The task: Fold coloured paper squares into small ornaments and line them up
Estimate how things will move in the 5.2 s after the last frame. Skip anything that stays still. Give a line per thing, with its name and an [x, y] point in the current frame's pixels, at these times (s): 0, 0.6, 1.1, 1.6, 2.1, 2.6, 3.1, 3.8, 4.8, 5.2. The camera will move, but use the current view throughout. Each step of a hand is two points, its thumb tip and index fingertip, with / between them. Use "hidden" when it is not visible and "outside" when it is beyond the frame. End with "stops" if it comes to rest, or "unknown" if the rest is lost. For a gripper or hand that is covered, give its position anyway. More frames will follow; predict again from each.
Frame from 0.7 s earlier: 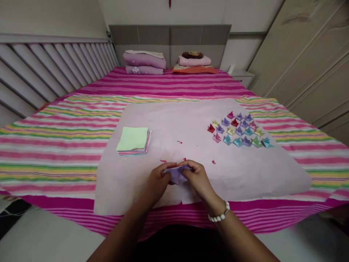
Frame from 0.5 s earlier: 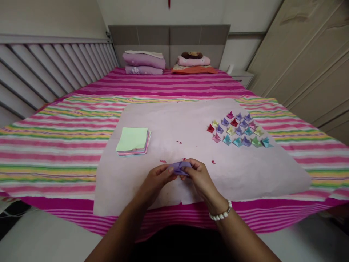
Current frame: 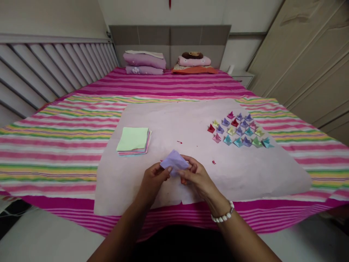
purple folded paper: [175, 162] [177, 164] [179, 166] [179, 169] [177, 167] [180, 170] [179, 173] [176, 168] [180, 173] [178, 166]
left hand: [173, 168]/[171, 171] [175, 173]/[169, 158] [176, 177]/[176, 162] [175, 171]/[179, 173] [177, 173]/[175, 166] [176, 173]/[175, 169] [175, 167]/[176, 166] [177, 169]/[178, 168] [176, 171]/[172, 169] [179, 171]/[174, 161]
right hand: [178, 171]/[177, 160] [177, 172]/[180, 172] [181, 174]/[180, 171] [181, 177]/[180, 174] [179, 172]/[179, 172] [178, 171]/[182, 162] [182, 169]/[184, 169] [182, 168]/[182, 171] [179, 174]/[180, 170] [180, 171]/[176, 168]

